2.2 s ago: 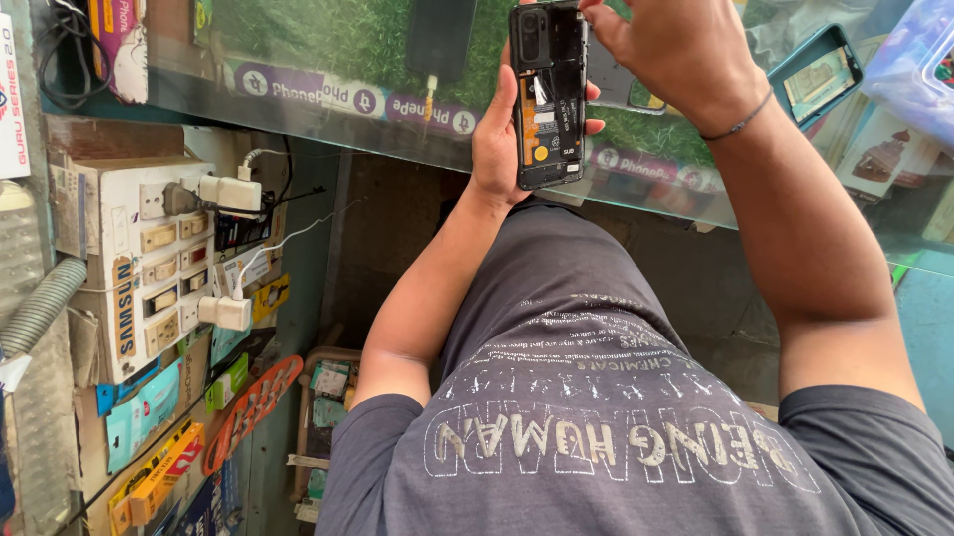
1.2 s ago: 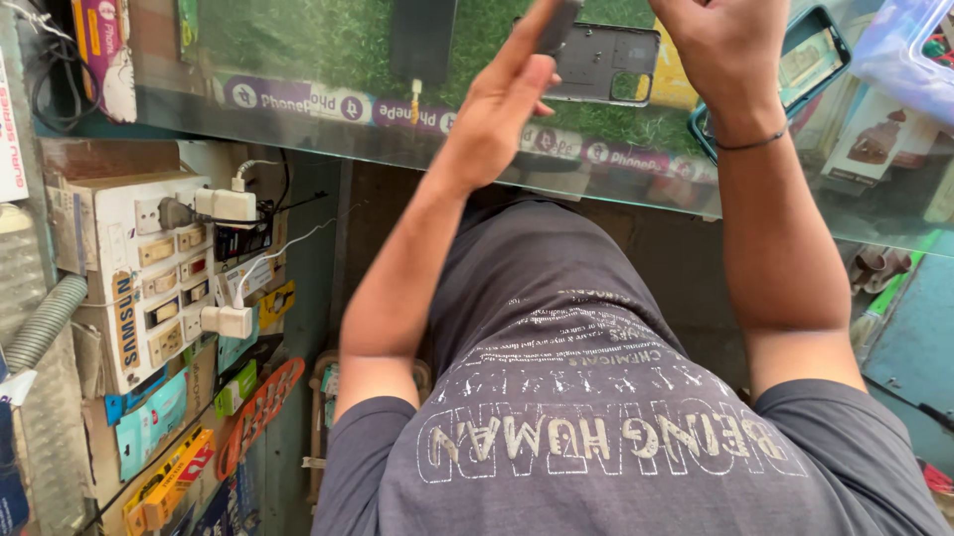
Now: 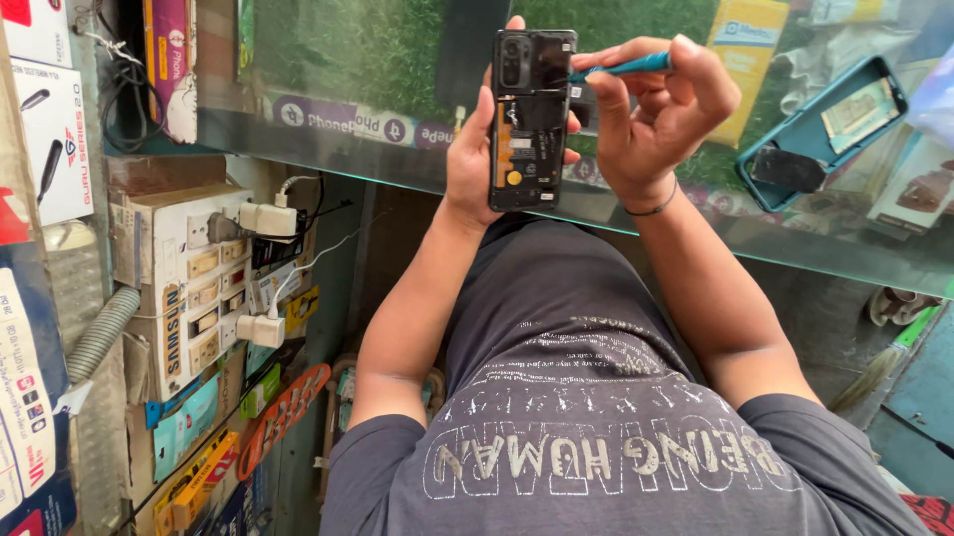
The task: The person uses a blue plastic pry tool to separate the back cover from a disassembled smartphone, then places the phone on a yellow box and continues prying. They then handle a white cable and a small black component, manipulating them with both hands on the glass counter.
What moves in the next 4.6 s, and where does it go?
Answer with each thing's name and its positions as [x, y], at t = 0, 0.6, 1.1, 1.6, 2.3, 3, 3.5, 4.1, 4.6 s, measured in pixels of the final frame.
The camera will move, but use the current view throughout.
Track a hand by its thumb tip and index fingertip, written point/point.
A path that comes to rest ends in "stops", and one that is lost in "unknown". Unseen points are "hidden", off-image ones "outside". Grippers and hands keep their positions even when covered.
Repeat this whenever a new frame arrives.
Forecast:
black smartphone with back removed: [531, 119] [532, 122] [520, 124] [509, 119] [507, 114] [493, 122] stops
blue pry tool: [626, 67] [583, 82] [644, 273] [723, 104] [727, 115] [733, 128] hidden hidden hidden
left hand: [476, 84]/[510, 28] [476, 87]/[511, 30] [473, 86]/[507, 28] [462, 81]/[498, 28] [456, 77]/[491, 22] [445, 82]/[473, 21] stops
right hand: [597, 78]/[683, 43] [561, 89]/[631, 63] [630, 263]/[647, 259] [672, 122]/[732, 83] [724, 85]/[789, 75] [673, 121]/[729, 110] [692, 122]/[722, 114] [756, 102]/[771, 90] [792, 134]/[793, 107]

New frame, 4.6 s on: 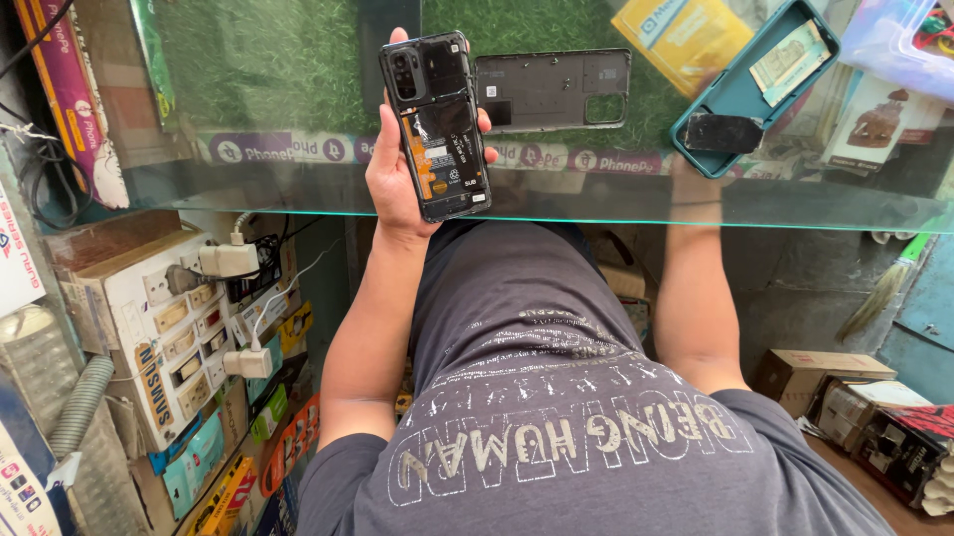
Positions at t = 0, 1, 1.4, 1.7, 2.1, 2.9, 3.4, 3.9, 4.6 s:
black smartphone with back removed: [437, 127] [437, 127] [439, 125] [428, 123] [358, 167] [407, 126] [450, 58] [432, 97] [433, 109]
blue pry tool: hidden hidden [793, 250] [709, 169] outside [443, 148] [500, 59] [460, 88] [424, 101]
flat yellow box: [683, 37] [695, 93] [775, 190] [852, 323] [479, 75] [372, 120] [399, 125] [428, 149] [428, 149]
left hand: [379, 101]/[401, 36] [378, 102]/[404, 37] [380, 102]/[400, 31] [365, 102]/[381, 27] [289, 162]/[289, 83] [346, 149]/[329, 71] [456, 169]/[346, 105] [405, 159]/[350, 40] [406, 171]/[354, 84]
right hand: [746, 81]/[745, 52] [712, 149]/[728, 125] [779, 226]/[773, 212] [876, 293]/[868, 268] [516, 60]/[526, 3] [427, 207]/[443, 94] [491, 130]/[482, 26] [484, 128]/[427, 50] [440, 99]/[411, 80]

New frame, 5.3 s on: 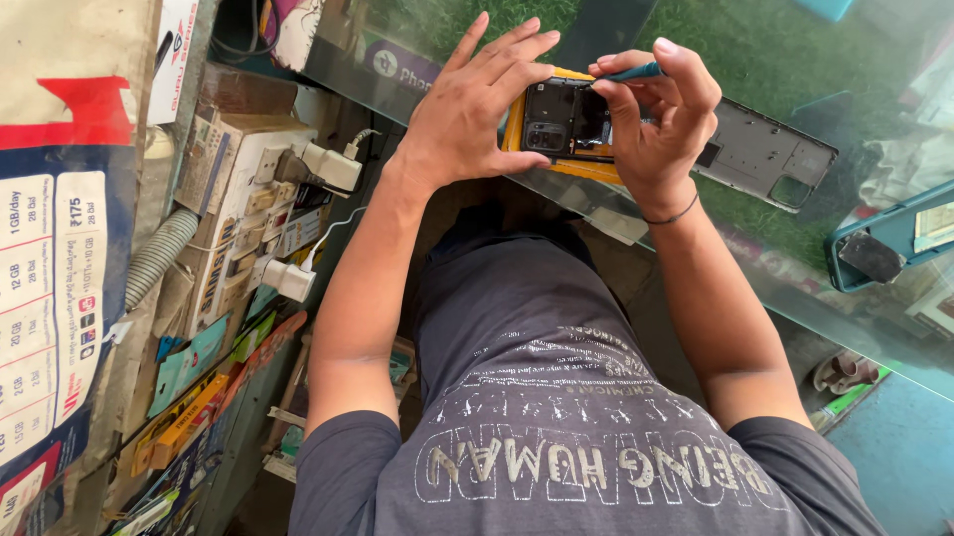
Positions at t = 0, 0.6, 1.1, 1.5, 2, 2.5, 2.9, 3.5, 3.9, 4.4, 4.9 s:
blue pry tool: [629, 74] [605, 73] [592, 71] [609, 58] [613, 53] [631, 44] [625, 48] [619, 46] [631, 40] [665, 37] [679, 36]
left hand: [539, 162]/[548, 73] [546, 157]/[554, 70] [548, 159]/[555, 73] [550, 156]/[556, 70] [574, 92]/[568, 50] [580, 74]/[571, 68] [577, 74]/[570, 61] [578, 75]/[568, 62] [575, 75]/[567, 63] [567, 67]/[568, 62] [575, 68]/[569, 65]
right hand: [603, 79]/[664, 49] [578, 67]/[613, 37] [571, 81]/[605, 41] [587, 72]/[635, 26] [584, 56]/[627, 18] [612, 52]/[654, 12] [602, 50]/[647, 9] [591, 48]/[644, 2] [603, 53]/[659, 6] [627, 44]/[724, 10] [652, 35]/[769, 9]

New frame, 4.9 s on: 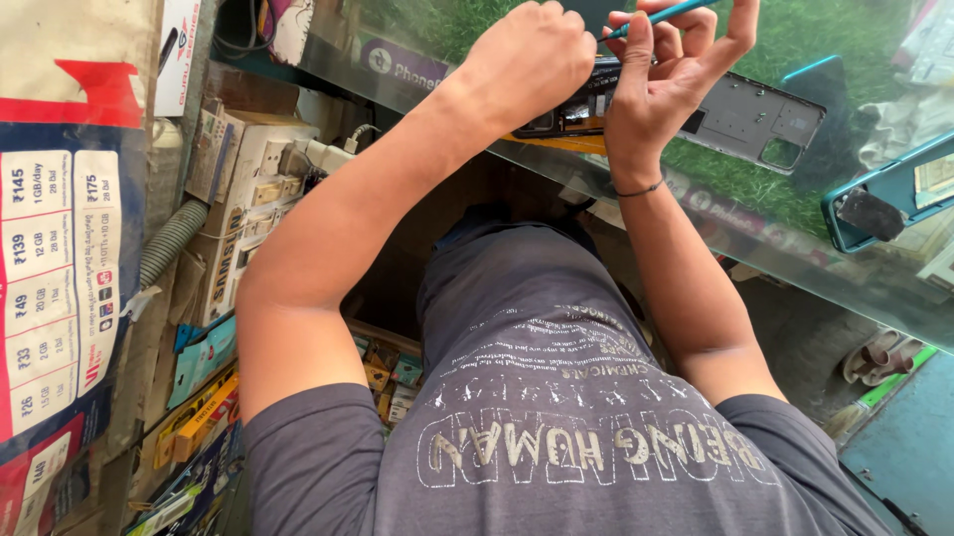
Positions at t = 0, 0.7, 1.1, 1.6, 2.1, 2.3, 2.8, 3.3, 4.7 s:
black smartphone with back removed: [589, 104] [587, 102] [570, 99] [568, 102] [575, 102] [587, 97] [575, 103] [580, 100] [583, 98]
blue pry tool: [660, 15] [664, 17] [623, 29] [605, 40] [582, 40] [576, 39] [594, 19] [632, 18] [658, 14]
left hand: [565, 58]/[559, 56] [553, 63]/[556, 51] [544, 99]/[541, 56] [554, 83]/[543, 68] [560, 86]/[554, 67] [559, 87]/[555, 65] [557, 88]/[550, 63] [554, 80]/[553, 52] [549, 70]/[550, 64]
right hand: [634, 17]/outside [632, 20]/outside [589, 39]/[672, 1] [576, 55]/[635, 13] [560, 45]/[592, 1] [558, 56]/[596, 4] [573, 36]/outside [608, 30]/outside [628, 22]/outside

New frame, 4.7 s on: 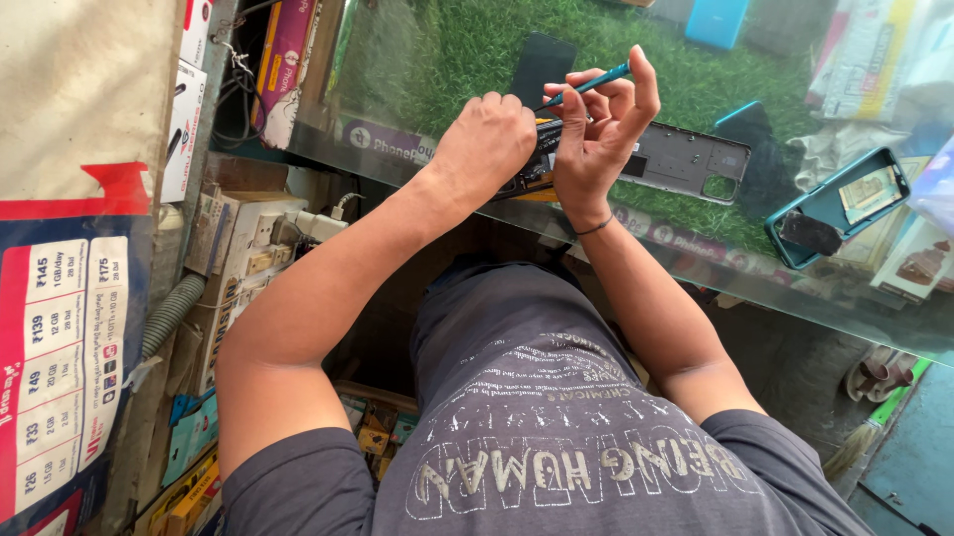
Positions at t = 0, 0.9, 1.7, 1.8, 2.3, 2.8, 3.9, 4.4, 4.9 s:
black smartphone with back removed: [543, 155] [536, 150] [536, 156] [533, 154] [533, 161] [540, 162] [541, 165] [556, 162] [564, 120]
blue pry tool: [592, 83] [586, 80] [588, 79] [586, 80] [562, 108] [560, 140] [556, 134] [572, 127] [617, 65]
left hand: [509, 134]/[509, 129] [505, 131]/[506, 127] [508, 137]/[510, 131] [504, 125]/[504, 122] [502, 144]/[494, 120] [514, 158]/[500, 133] [516, 153]/[501, 121] [509, 205]/[501, 127] [516, 157]/[487, 64]
right hand: [568, 91]/[637, 53] [561, 88]/[629, 48] [560, 89]/[626, 52] [562, 90]/[630, 54] [541, 115]/[592, 80] [540, 153]/[578, 117] [548, 140]/[573, 105] [558, 182]/[569, 121] [579, 118]/[586, 103]

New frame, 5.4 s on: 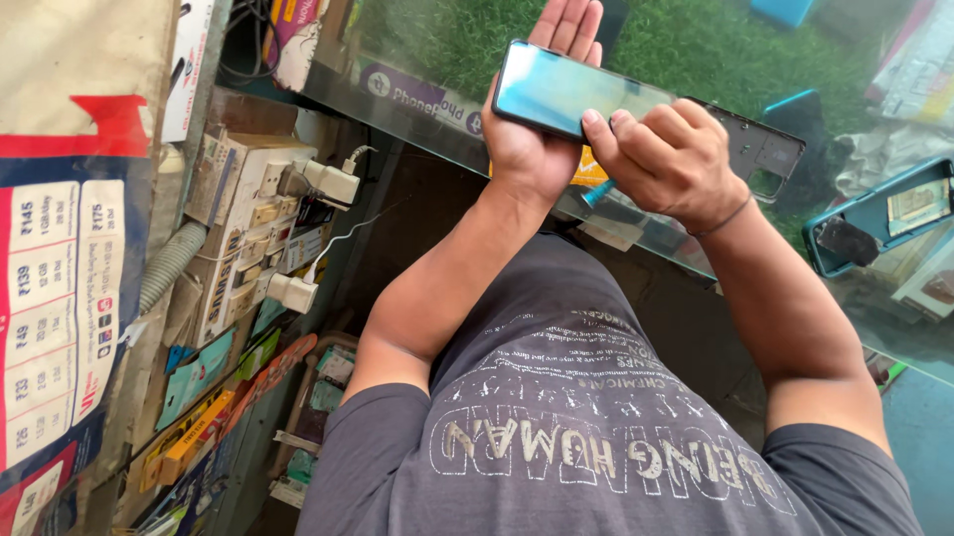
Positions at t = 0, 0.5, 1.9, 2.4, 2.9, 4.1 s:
black smartphone with back removed: [584, 98] [607, 88] [589, 139] [561, 121] stops
blue pry tool: [598, 192] [648, 184] [639, 94] [609, 162] [746, 113] [639, 154]
left hand: [513, 48]/outside [517, 42]/outside [408, 72]/[534, 9] [512, 53]/[639, 24] [515, 63]/[621, 31] [419, 127]/[499, 58]
right hand: [610, 118]/[591, 110] [623, 121]/[624, 106] [589, 120]/[608, 93] [603, 141]/[602, 133] [717, 120]/[735, 120] [623, 160]/[637, 149]

